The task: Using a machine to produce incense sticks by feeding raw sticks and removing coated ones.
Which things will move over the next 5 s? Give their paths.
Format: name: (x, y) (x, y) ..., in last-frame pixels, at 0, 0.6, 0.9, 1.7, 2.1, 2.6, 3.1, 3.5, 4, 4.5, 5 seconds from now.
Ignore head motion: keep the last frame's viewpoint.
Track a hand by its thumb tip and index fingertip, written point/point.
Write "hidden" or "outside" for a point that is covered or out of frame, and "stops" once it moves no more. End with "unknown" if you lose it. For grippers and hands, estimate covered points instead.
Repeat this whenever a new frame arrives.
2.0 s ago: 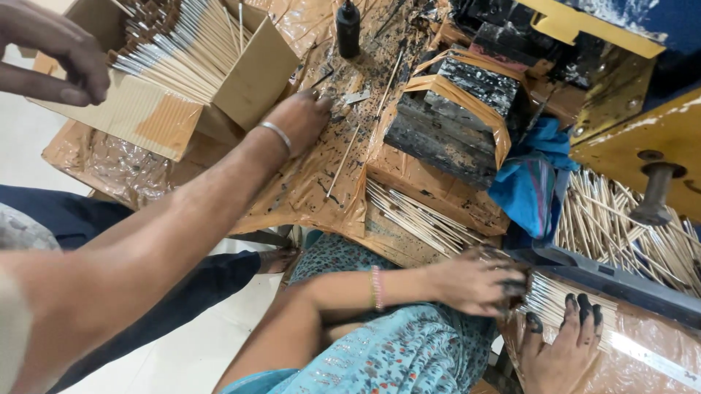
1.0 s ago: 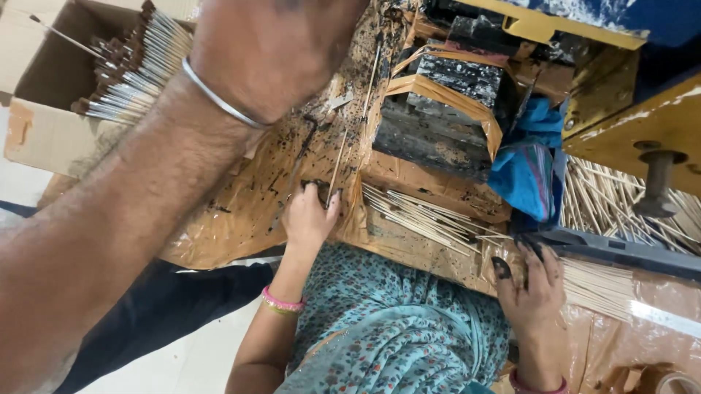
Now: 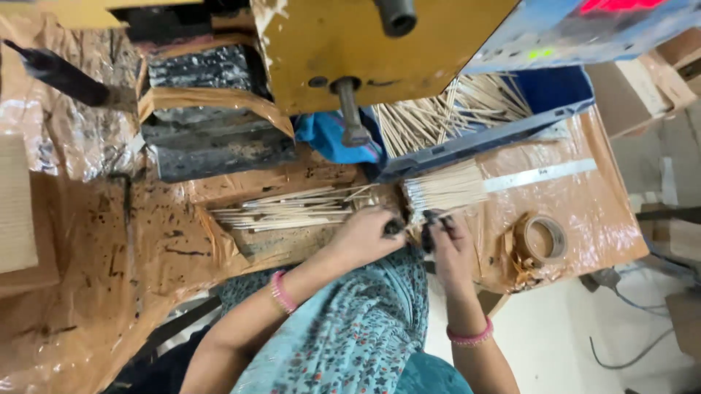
left hand: (401, 239)/(392, 226) (429, 227)/(427, 217) (429, 236)/(427, 222) (435, 243)/(433, 229) (441, 242)/(436, 227) stops
right hand: (434, 228)/(430, 217) (468, 210)/(465, 205) (459, 101)/(455, 96) (439, 115)/(445, 106) (444, 116)/(440, 107) (437, 116)/(437, 102) (441, 112)/(439, 100) (438, 113)/(436, 101) (442, 112)/(439, 101) (444, 109)/(443, 99) (446, 109)/(446, 99)

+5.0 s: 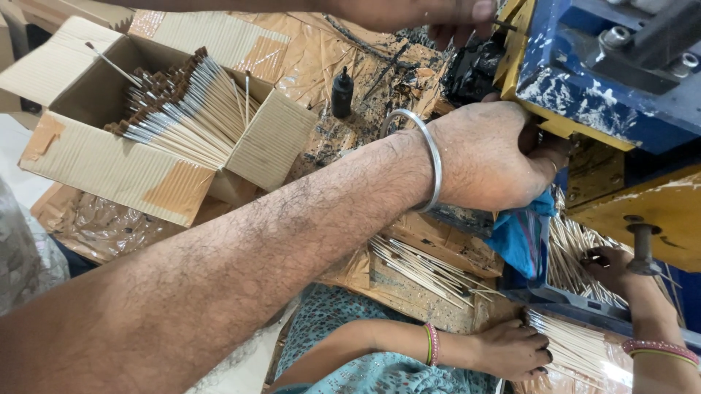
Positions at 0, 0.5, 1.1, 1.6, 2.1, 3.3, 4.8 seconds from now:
left hand: (538, 376)/(538, 360) (539, 376)/(539, 361) (544, 383)/(541, 368) (546, 383)/(540, 368) (550, 386)/(550, 372) (559, 190)/(561, 178) (486, 382)/(485, 365)
right hand: (586, 265)/(589, 256) (585, 263)/(587, 254) (577, 259)/(591, 236) (578, 265)/(592, 249) (584, 282)/(593, 265) (599, 253)/(606, 238) (639, 370)/(652, 338)

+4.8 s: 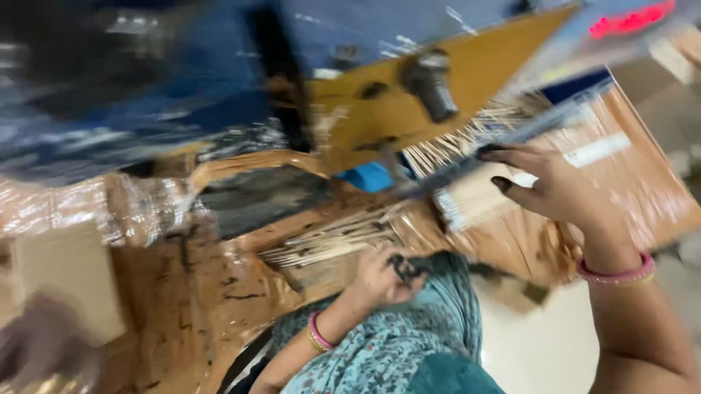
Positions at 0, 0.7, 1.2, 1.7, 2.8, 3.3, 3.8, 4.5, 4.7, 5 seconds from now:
bundle of wooden sticks with metal tips: (476, 197) (483, 183) (485, 190) (490, 200) (234, 240) (205, 244) (205, 246) (185, 267) stops
roll of brown packing tape: hidden hidden hidden (626, 209) hidden hidden hidden (355, 179) (403, 182) (422, 161)
left hand: (425, 274)/(415, 262) (475, 220)/(461, 174) (452, 203)/(451, 190) (451, 218)/(457, 201) (251, 267)/(229, 263) (221, 266)/(190, 276) (230, 269)/(184, 264) (340, 239)/(331, 220) (324, 240)/(323, 229) (358, 243)/(329, 198)
right hand: (506, 174)/(497, 142) (560, 146)/(581, 90) (643, 26)/(603, 4) (617, 35)/(583, 15) (537, 166)/(566, 142) (601, 204)/(622, 191) unknown

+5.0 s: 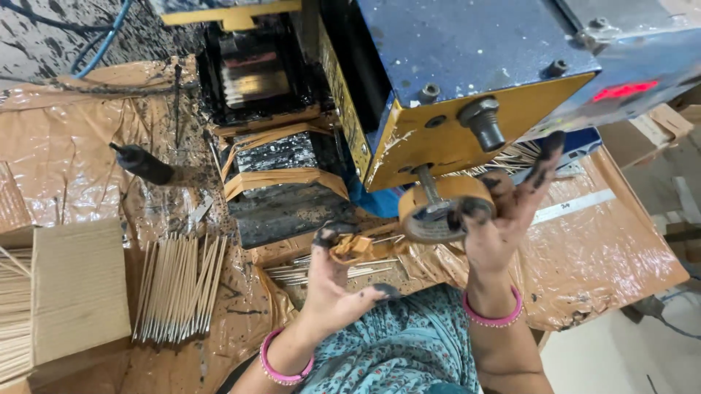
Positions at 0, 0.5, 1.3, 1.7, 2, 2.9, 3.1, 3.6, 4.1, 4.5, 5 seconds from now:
bundle of wooden sticks with metal tips: (180, 287) (180, 287) (180, 287) (180, 287) (180, 287) (180, 287) (180, 287) (180, 287) (180, 287) (180, 287) (192, 252)
roll of brown packing tape: (444, 209) (435, 208) (367, 244) (395, 163) hidden hidden hidden hidden hidden (391, 180) hidden
left hand: (372, 281)/(348, 233) (375, 246)/(364, 237) (301, 250)/(309, 250) (203, 183)/(208, 171) (197, 158)/(201, 146) (141, 159)/(188, 117) (183, 153)/(236, 121) (241, 130)/(221, 114) (226, 142)/(233, 118) (137, 232)/(160, 212) (220, 261)/(158, 253)
right hand: (488, 205)/(559, 154) (462, 209)/(531, 172) (399, 233)/(403, 222) (428, 174)/(429, 157) (426, 140)/(419, 122) (419, 110)/(393, 95) (422, 113)/(397, 99) (423, 121)/(407, 115) (410, 113)/(403, 106) (404, 171)/(402, 158) (508, 257)/(497, 248)

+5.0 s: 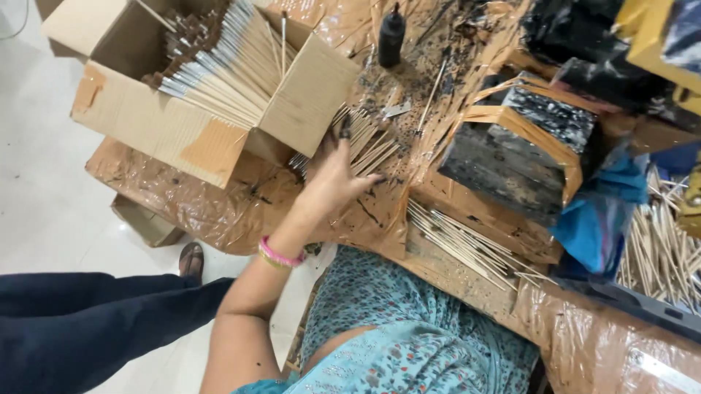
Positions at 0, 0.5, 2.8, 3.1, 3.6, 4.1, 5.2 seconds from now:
bundle of wooden sticks with metal tips: (356, 142) (333, 129) hidden (306, 151) (404, 91) outside (342, 149)
single wooden stick with metal tip: hidden hidden hidden hidden (491, 181) (517, 95) (531, 171)
left hand: (384, 169)/(347, 125) (320, 157)/(318, 126) unknown
right hand: outside/(654, 376) (639, 368)/(641, 355) outside outside (561, 216)/(565, 202) (572, 155)/(573, 125) (608, 235)/(612, 215)

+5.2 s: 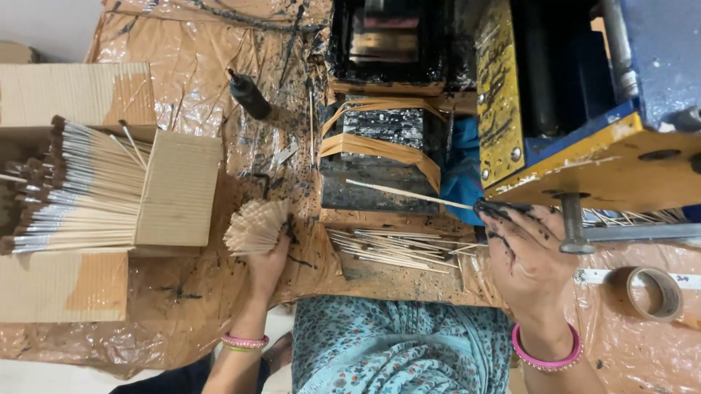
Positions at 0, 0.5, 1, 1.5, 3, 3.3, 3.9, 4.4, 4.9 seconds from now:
bundle of wooden sticks with metal tips: (259, 227) (222, 247) (284, 187) (280, 69) (355, 220) (270, 73) (273, 71) (326, 232) (276, 67)
single wooden stick with metal tip: hidden hidden (396, 209) (385, 128) hidden hidden hidden hidden hidden
single wooden stick with metal tip: hidden hidden hidden hidden (418, 219) (372, 126) (354, 122) hidden hidden
single wooden stick with metal tip: hidden hidden hidden hidden hidden hidden hidden (401, 220) (375, 124)
left hand: (281, 234)/(276, 222) (277, 246)/(277, 237) (310, 219)/(314, 195) (314, 130)/(316, 122) (333, 238)/(339, 227) (304, 135)/(305, 116) (315, 134)/(316, 120) (328, 243)/(324, 246) (308, 130)/(311, 108)
right hand: (496, 226)/(488, 211) (593, 234)/(602, 224) (449, 215)/(448, 194) (457, 159)/(438, 131) (462, 229)/(462, 219) (441, 153)/(422, 138) (451, 156)/(449, 154) (467, 243)/(479, 208) (446, 144)/(428, 126)

